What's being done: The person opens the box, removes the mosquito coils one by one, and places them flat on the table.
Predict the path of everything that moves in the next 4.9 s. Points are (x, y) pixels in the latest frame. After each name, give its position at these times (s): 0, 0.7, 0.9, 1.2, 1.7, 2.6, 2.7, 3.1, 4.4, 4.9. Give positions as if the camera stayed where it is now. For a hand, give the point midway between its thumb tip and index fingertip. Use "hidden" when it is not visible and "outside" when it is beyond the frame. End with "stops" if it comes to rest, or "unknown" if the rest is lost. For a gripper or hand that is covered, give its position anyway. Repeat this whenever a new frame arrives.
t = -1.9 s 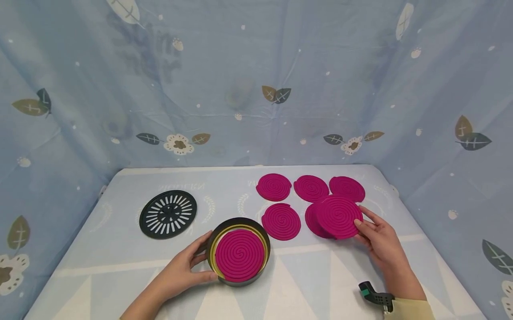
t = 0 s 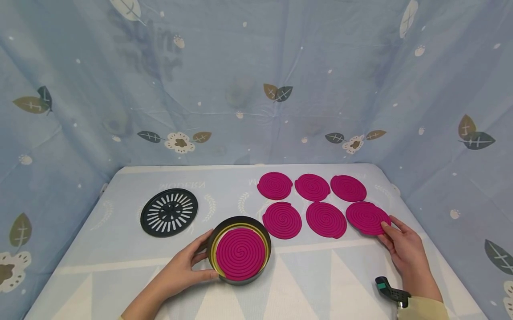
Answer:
right hand: (386, 219) (389, 221) (392, 222) (394, 224) (396, 225) (395, 224) (395, 224) (395, 224) (324, 201) (282, 208)

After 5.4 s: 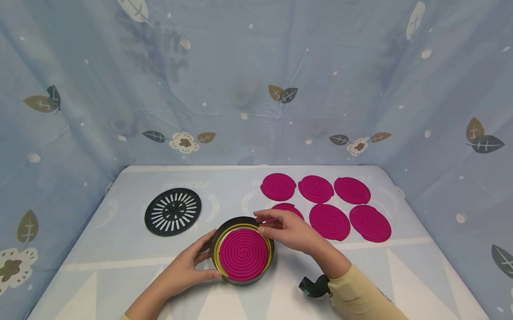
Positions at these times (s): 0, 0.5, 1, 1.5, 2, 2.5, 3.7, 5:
magenta mosquito coil: (244, 255) (244, 255) (244, 256) (243, 254) (244, 254) (246, 253) (245, 254) (255, 242)
right hand: (254, 225) (234, 235) (233, 235) (236, 230) (240, 224) (247, 225) (251, 238) (268, 229)

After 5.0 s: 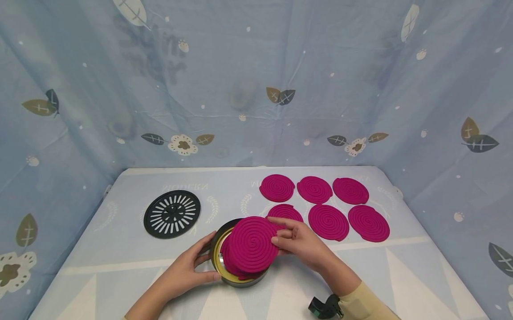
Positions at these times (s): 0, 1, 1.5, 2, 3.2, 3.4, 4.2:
magenta mosquito coil: (254, 244) (284, 244) (299, 241) (304, 241) (302, 264) (301, 266) (302, 268)
right hand: (267, 230) (300, 233) (315, 233) (321, 233) (314, 249) stops

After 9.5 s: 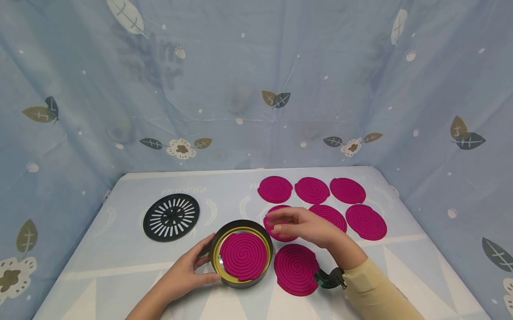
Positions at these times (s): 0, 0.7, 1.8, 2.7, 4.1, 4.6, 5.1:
right hand: (269, 225) (249, 232) (234, 240) (230, 241) (240, 232) (245, 238) (246, 240)

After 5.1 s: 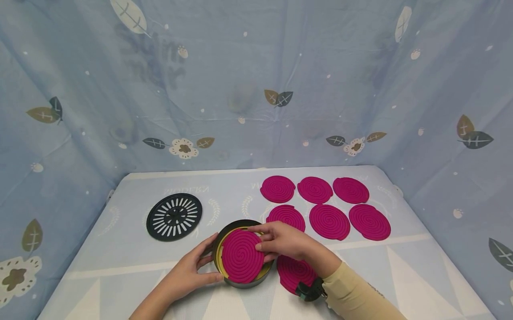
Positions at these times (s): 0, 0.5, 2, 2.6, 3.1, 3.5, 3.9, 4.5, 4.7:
magenta mosquito coil: (244, 256) (248, 246) (288, 244) (302, 248) (307, 245) (315, 242) (321, 244) (333, 251) (338, 252)
right hand: (249, 240) (257, 231) (302, 233) (316, 236) (321, 237) (329, 235) (335, 236) (348, 243) (354, 245)

